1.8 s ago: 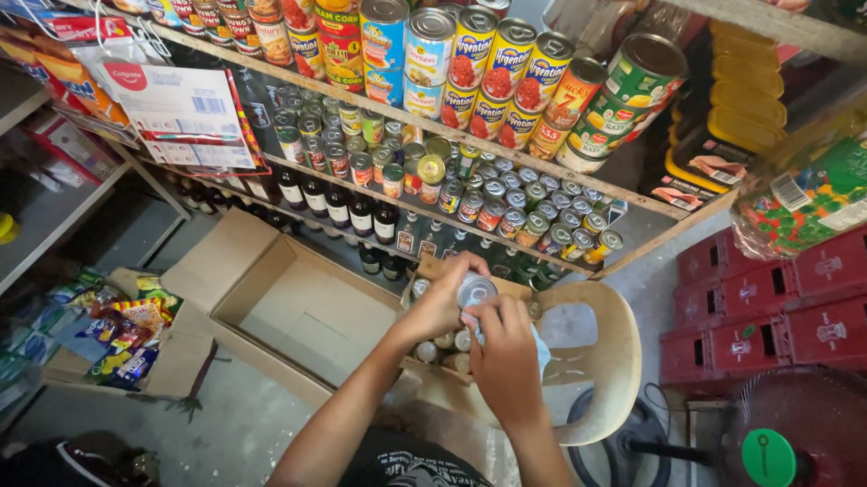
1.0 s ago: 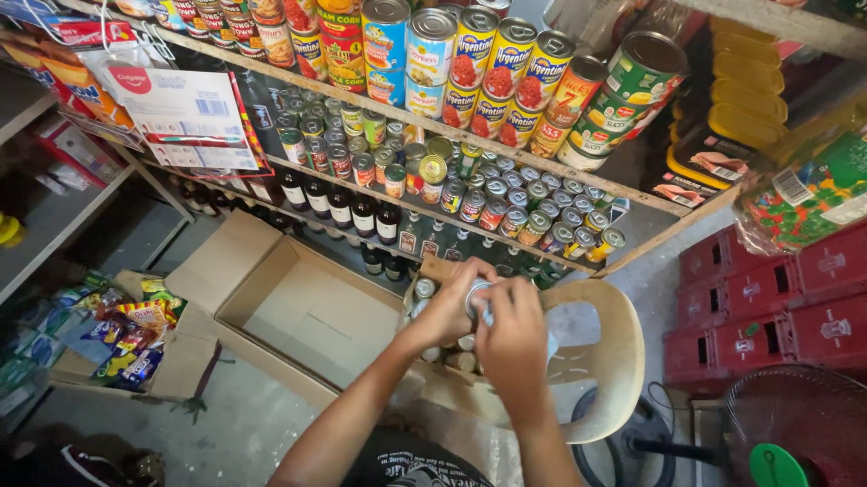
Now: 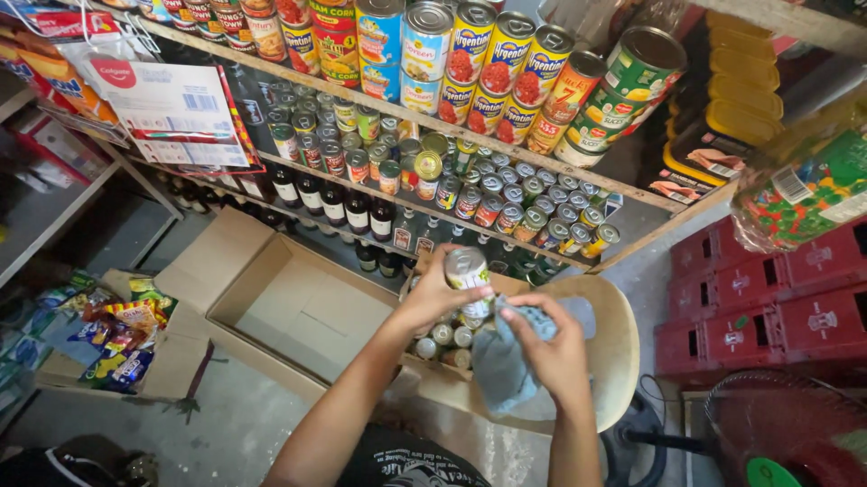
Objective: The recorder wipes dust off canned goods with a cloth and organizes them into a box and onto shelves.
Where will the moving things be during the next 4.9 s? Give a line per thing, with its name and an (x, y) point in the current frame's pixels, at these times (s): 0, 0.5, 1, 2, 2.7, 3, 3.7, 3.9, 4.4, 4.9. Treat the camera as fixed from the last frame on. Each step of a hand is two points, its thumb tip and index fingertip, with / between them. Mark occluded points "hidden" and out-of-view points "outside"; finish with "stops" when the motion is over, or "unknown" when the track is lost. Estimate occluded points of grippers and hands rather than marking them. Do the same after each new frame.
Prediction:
white and green Young's Town can: (469, 280) (485, 287) (483, 295) (467, 285) (467, 281) (480, 298) (472, 296) (470, 292) stops
light blue cloth: (508, 357) (496, 341) (509, 321) (464, 352) (460, 350) (507, 316) (483, 335) (469, 353) (491, 351) (527, 329)
left hand: (488, 291)/(471, 254) (479, 260)/(494, 250) (473, 261)/(499, 252) (448, 255)/(470, 251) (453, 252)/(463, 241) (473, 268)/(487, 261) (461, 252)/(492, 259) (464, 258)/(474, 260) (455, 250)/(486, 267) (463, 258)/(492, 273)
right hand: (506, 317)/(510, 306) (495, 313)/(496, 301) (503, 292)/(503, 280) (458, 323)/(459, 312) (457, 320)/(454, 310) (504, 279)/(507, 270) (487, 295)/(486, 283) (471, 324)/(465, 311) (497, 311)/(498, 300) (467, 322)/(465, 311)

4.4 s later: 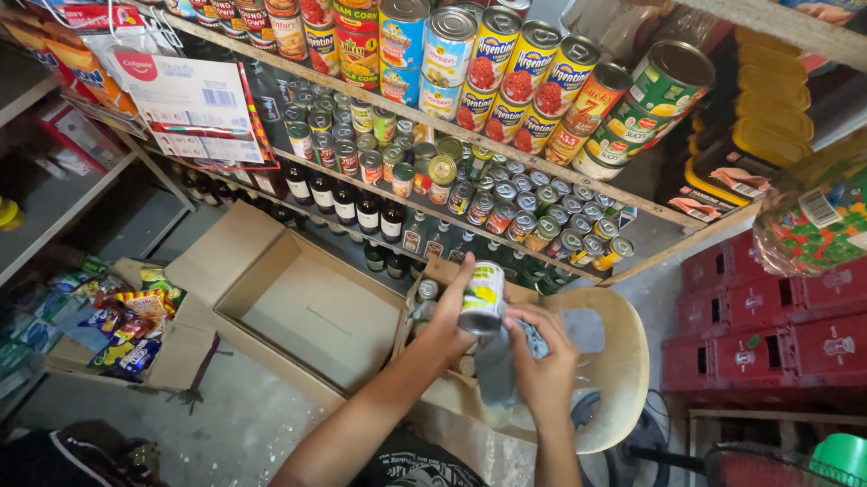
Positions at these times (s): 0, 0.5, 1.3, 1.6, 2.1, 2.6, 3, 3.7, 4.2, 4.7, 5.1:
white and green Young's Town can: (482, 298) (487, 298) (499, 298) (498, 304) (502, 296) (502, 300) (500, 300) (540, 270) (733, 72) outside outside
light blue cloth: (503, 363) (540, 343) (555, 342) (566, 344) (549, 335) (513, 364) (522, 357) (529, 370) (621, 242) (700, 73) (721, 63)
left hand: (468, 257)/(498, 275) (474, 265)/(503, 281) (487, 267)/(514, 286) (489, 265)/(507, 280) (497, 259)/(509, 272) (494, 262)/(526, 278) (497, 259)/(525, 273) (542, 288)/(540, 210) (697, 110)/outside outside outside
right hand: (510, 322)/(511, 311) (479, 332)/(478, 321) (493, 326)/(493, 315) (512, 318)/(514, 307) (500, 331)/(497, 314) (513, 331)/(513, 320) (504, 328)/(506, 317) (522, 311)/(560, 274) (625, 166)/(721, 90) outside outside

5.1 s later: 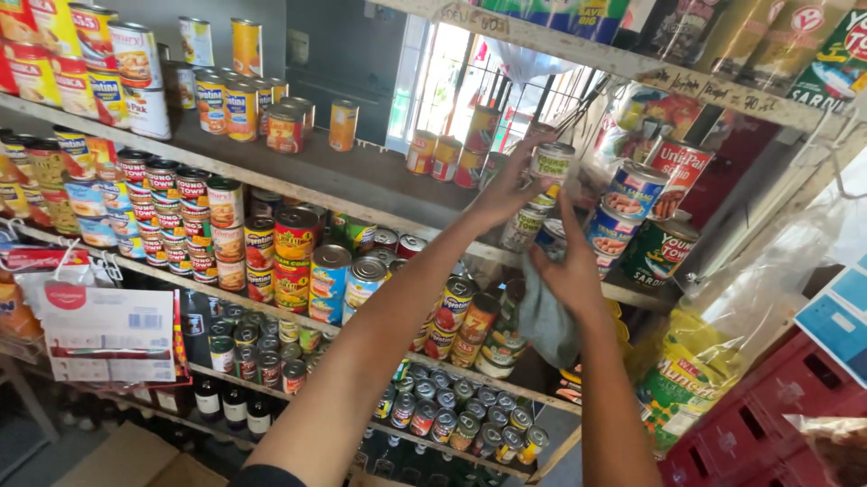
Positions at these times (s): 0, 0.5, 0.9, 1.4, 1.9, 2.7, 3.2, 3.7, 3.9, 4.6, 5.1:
light blue cloth: (546, 314) (545, 319) (539, 322) (540, 315) (508, 382) outside outside outside outside outside outside
left hand: (556, 183)/(555, 134) (559, 197)/(557, 137) (545, 200)/(528, 158) (543, 204)/(509, 162) (517, 357)/(509, 317) (450, 443)/(449, 437) outside outside outside outside outside
right hand: (531, 247)/(562, 188) (521, 251)/(559, 189) (516, 256)/(550, 206) (525, 253)/(557, 202) (536, 316)/(539, 298) (472, 484)/(474, 473) outside outside outside outside outside

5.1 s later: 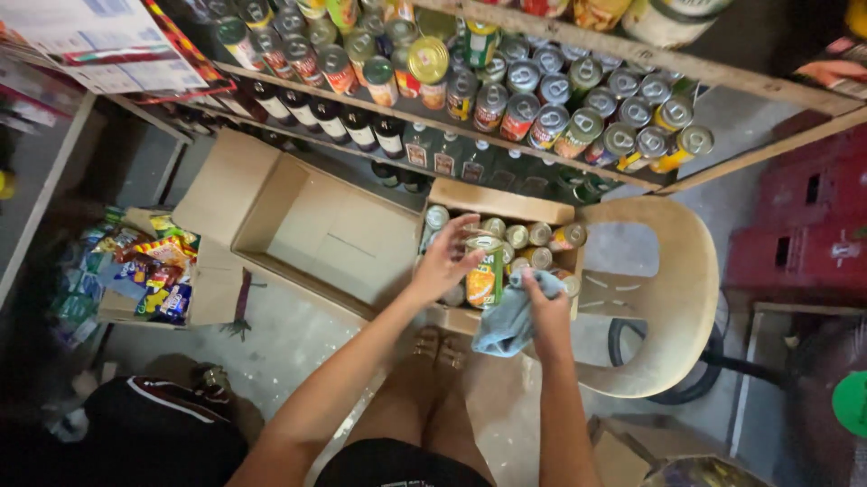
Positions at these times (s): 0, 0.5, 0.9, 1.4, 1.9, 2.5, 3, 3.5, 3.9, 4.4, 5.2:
light blue cloth: (511, 317) (550, 305) (539, 347) (536, 357) (554, 344) (550, 331) (544, 336) (540, 361) (564, 322) (572, 331) (523, 388)
green Fresca tuna can: (484, 273) (501, 301) (501, 310) (503, 302) (508, 296) (513, 300) (512, 292) (511, 295) (513, 300) (518, 311) (507, 289)
left hand: (483, 254)/(477, 218) (495, 254)/(523, 248) (482, 267)/(518, 254) (486, 259)/(512, 241) (494, 254)/(527, 258) (498, 248)/(522, 246) (495, 243)/(523, 239) (481, 246)/(518, 227) (511, 256)/(539, 234) (504, 260)/(542, 237) (474, 250)/(512, 231)
right hand: (526, 275)/(525, 274) (546, 310)/(550, 276) (542, 366)/(550, 324) (555, 367)/(527, 316) (549, 358)/(543, 310) (557, 353)/(538, 305) (557, 369)/(529, 319) (545, 375)/(520, 337) (564, 342)/(551, 289) (570, 352)/(560, 301) (531, 398)/(502, 355)

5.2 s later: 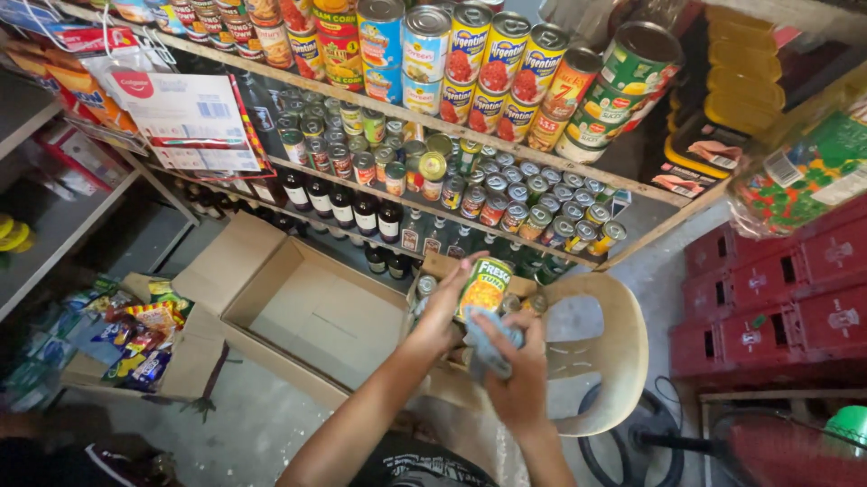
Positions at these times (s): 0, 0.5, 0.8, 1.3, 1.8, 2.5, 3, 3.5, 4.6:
light blue cloth: (493, 345) (498, 340) (509, 313) (511, 312) (507, 324) (501, 339) (497, 341) (501, 323) (524, 326)
green Fresca tuna can: (484, 291) (491, 295) (492, 295) (489, 292) (491, 290) (488, 282) (477, 279) (497, 285) (504, 295)
left hand: (463, 258)/(487, 253) (477, 263)/(500, 255) (483, 260)/(504, 253) (473, 258)/(502, 256) (481, 261)/(498, 264) (479, 258)/(500, 263) (465, 249)/(485, 253) (472, 250)/(517, 270) (491, 262)/(522, 283)
right hand: (499, 360)/(480, 314) (507, 357)/(488, 312) (516, 335)/(500, 287) (511, 330)/(498, 287) (514, 337)/(502, 289) (509, 360)/(489, 309) (498, 341)/(499, 297) (507, 348)/(488, 295) (524, 358)/(505, 291)

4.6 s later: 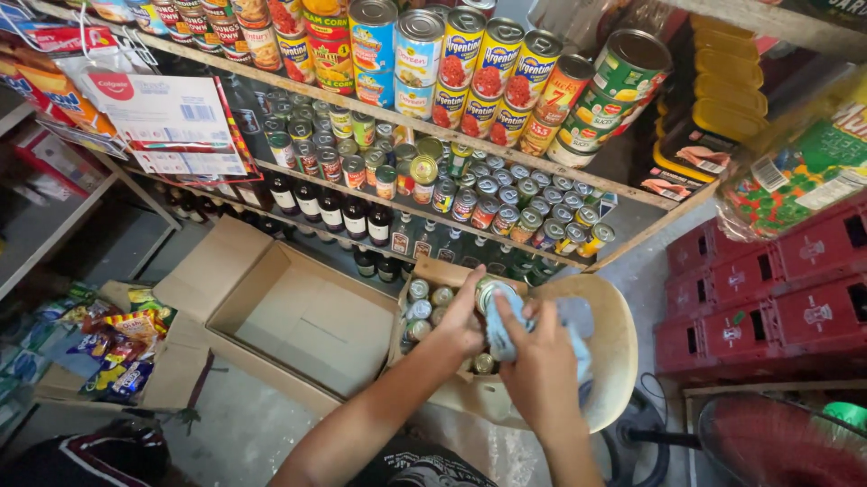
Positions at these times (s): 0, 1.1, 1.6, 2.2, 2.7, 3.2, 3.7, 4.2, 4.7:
light blue cloth: (515, 329) (532, 330) (561, 328) (515, 338) (526, 337) (525, 332) (526, 315) (525, 317) (518, 320)
green Fresca tuna can: (493, 298) (491, 294) (478, 276) (498, 290) stops
left hand: (480, 265)/(511, 286) (479, 259)/(502, 279) (497, 273)/(480, 240) (509, 308)/(513, 271) stops
right hand: (515, 360)/(496, 295) (526, 360)/(505, 296) (564, 358)/(552, 294) (518, 368)/(501, 309) (530, 360)/(513, 308) (529, 362)/(512, 305) (531, 349)/(513, 288) (532, 349)/(514, 286) (525, 347)/(507, 288)

